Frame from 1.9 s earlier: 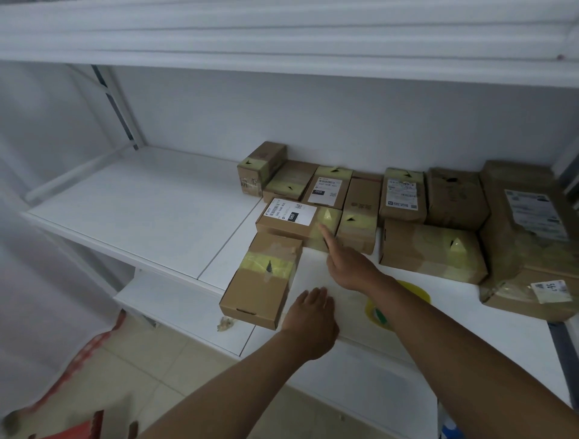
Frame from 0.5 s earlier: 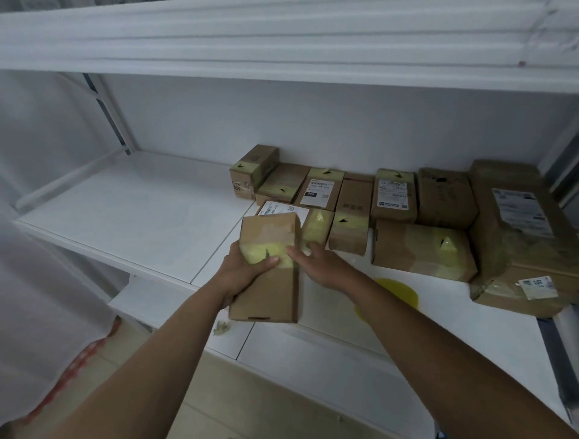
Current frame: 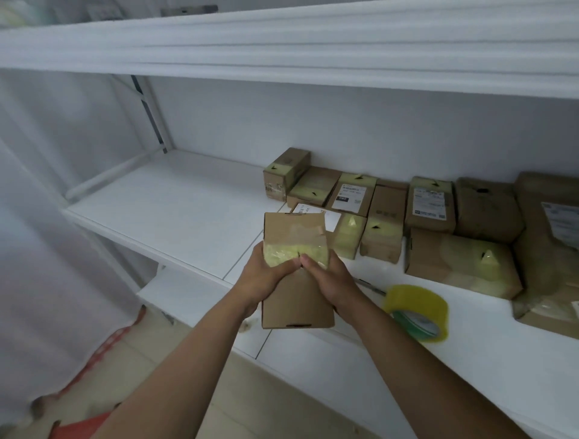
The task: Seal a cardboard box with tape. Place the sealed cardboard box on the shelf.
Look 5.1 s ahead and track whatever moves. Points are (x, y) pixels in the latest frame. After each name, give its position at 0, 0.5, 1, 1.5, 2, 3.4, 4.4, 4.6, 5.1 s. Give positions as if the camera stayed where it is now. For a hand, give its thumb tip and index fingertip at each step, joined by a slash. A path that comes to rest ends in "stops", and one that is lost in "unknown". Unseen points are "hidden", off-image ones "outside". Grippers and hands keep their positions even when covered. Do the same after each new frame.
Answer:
flat cardboard box with tape around its middle: (296, 270) (237, 264) (160, 244) (115, 207) (114, 184) (155, 159) (182, 165) (181, 160) (188, 154)
left hand: (304, 257)/(291, 243) (213, 234)/(217, 234) (114, 222)/(136, 225) (77, 190)/(103, 199) (74, 175)/(90, 182) (104, 181)/(114, 184) (101, 181)/(113, 191) (102, 182)/(113, 190) (109, 186)/(113, 193)
right hand: (302, 252)/(305, 245) (241, 235)/(261, 230) (162, 205)/(177, 214) (119, 189)/(126, 199) (127, 189)/(114, 169) (130, 176)/(144, 163) (152, 170)/(167, 167) (150, 174)/(164, 165) (150, 162)/(170, 155)

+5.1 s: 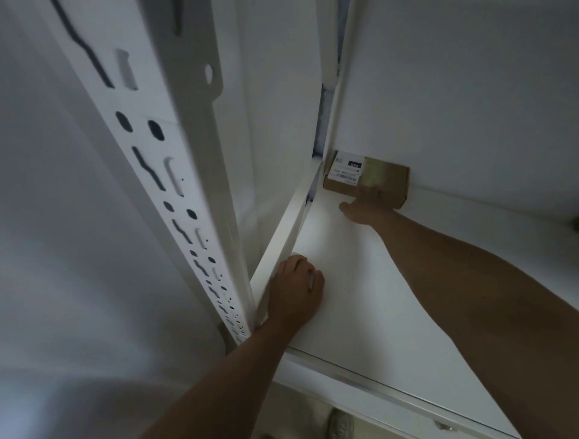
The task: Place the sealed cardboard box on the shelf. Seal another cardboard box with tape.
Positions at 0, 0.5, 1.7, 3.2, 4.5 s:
left hand: (313, 270)/(309, 277) (325, 278)/(308, 268) outside outside outside
right hand: (339, 203)/(358, 186) (370, 223)/(379, 201) outside outside outside

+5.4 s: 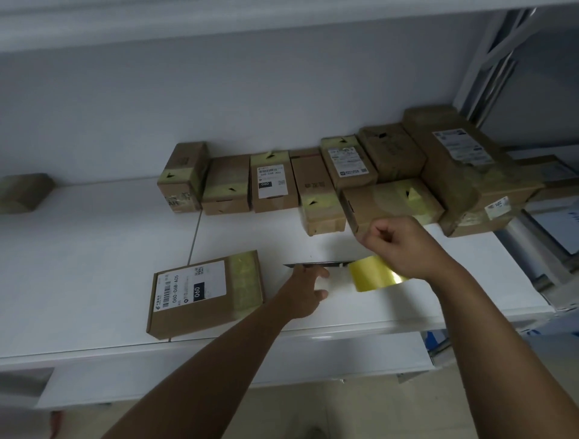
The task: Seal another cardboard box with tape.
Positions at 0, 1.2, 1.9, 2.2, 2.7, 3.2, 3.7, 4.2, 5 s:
yellow tape roll: (380, 272) (340, 269) (313, 286) (313, 286) (313, 286) (313, 286) (313, 286) (313, 286) (293, 314)
left hand: (325, 292)/(324, 275) (243, 277)/(256, 258) (245, 272)/(246, 254) (239, 277)/(228, 280) (235, 282)/(232, 285) (219, 283)/(228, 284) (220, 272)/(228, 283) (230, 262)/(235, 272) (209, 258)/(215, 263)
right hand: (356, 235)/(380, 251) (328, 223)/(331, 239) (240, 262)/(244, 266) (243, 265)/(250, 270) (243, 265)/(250, 270) (242, 267)/(248, 272) (240, 267)/(250, 271) (266, 238)/(264, 202) (281, 264)/(291, 294)

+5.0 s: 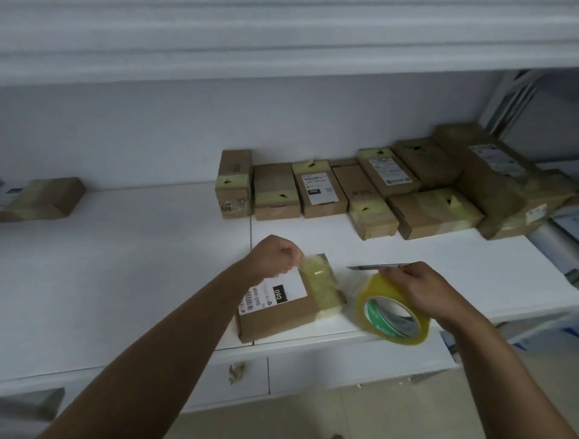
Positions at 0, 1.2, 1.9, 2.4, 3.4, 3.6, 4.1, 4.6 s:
flat cardboard box with 060 label and taped end: (289, 296) (294, 302) (296, 302) (280, 305) (287, 319) (283, 324) (296, 325) (292, 323)
yellow tape roll: (393, 310) (345, 353) (345, 356) (344, 326) (331, 244) (332, 247) stops
left hand: (287, 261)/(296, 265) (307, 253)/(313, 258) (311, 254)/(314, 257) (297, 247)/(282, 257) (243, 278)/(244, 274) (243, 281)/(242, 275) (265, 255)/(255, 244) (288, 262)/(274, 253)
right hand: (379, 264)/(385, 292) (334, 324)/(352, 308) (334, 328)/(352, 313) (327, 309)/(345, 285) (318, 234)/(320, 240) (321, 236)/(324, 240) (320, 245)/(320, 244) (316, 244)/(315, 240)

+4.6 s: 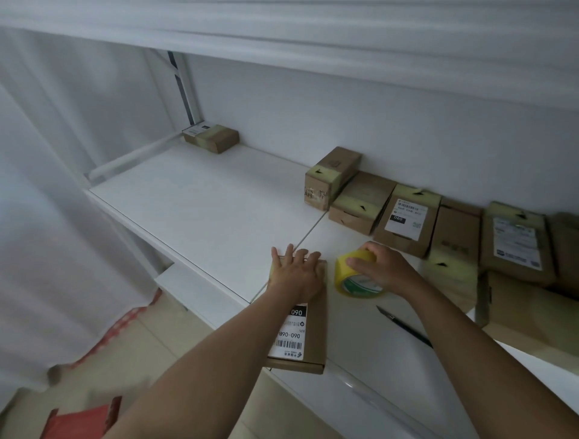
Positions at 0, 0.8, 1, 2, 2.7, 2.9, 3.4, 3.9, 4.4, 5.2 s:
flat cardboard box with 060 label and taped end: (297, 318) (286, 313) (286, 317) (280, 317) (279, 311) (279, 316) (277, 311) (284, 317) (285, 315) (286, 321)
yellow tape roll: (359, 274) (348, 260) (329, 245) (301, 231) (321, 235) (322, 236) (321, 254) (264, 253) (291, 254) (290, 257)
left hand: (320, 263)/(317, 250) (319, 272)/(300, 249) (307, 270)/(294, 249) (298, 269)/(290, 246) (302, 265)/(298, 245) (302, 261)/(296, 227) (290, 267)/(291, 229) (279, 283)/(278, 268) (278, 283)/(267, 254) (302, 286)/(275, 253)
right hand: (346, 260)/(357, 259) (344, 239)/(350, 242) (330, 248)/(329, 213) (309, 243)/(315, 223) (336, 238)/(335, 221) (337, 241)/(338, 218) (314, 266)/(315, 266) (268, 269)/(284, 249) (302, 263)/(308, 247) (294, 267)/(304, 257)

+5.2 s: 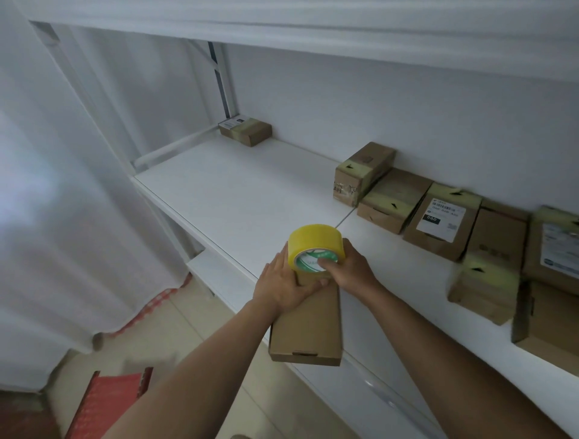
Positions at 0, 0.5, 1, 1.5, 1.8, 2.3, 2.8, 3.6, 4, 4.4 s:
flat cardboard box with 060 label and taped end: (308, 311) (310, 311) (311, 311) (311, 310) (311, 310) (311, 311) (322, 306) (314, 315) stops
yellow tape roll: (316, 250) (333, 248) (340, 248) (360, 255) (374, 265) (364, 265) (350, 231) (317, 229) (334, 230) (316, 224)
left hand: (327, 278)/(301, 245) (330, 279)/(303, 238) (339, 280)/(304, 240) (338, 280)/(310, 242) (335, 279)/(311, 243) (348, 291)/(333, 246) (331, 255)/(325, 228) (323, 267)/(309, 247) (322, 261)/(305, 239) (319, 258)/(319, 241)
right hand: (320, 260)/(330, 251) (327, 259)/(334, 255) (344, 259)/(348, 255) (369, 262)/(374, 259) (385, 272)/(394, 263) (381, 268)/(390, 258) (359, 233)/(367, 226) (316, 244)/(312, 241) (332, 242)/(329, 236) (309, 239)/(309, 232)

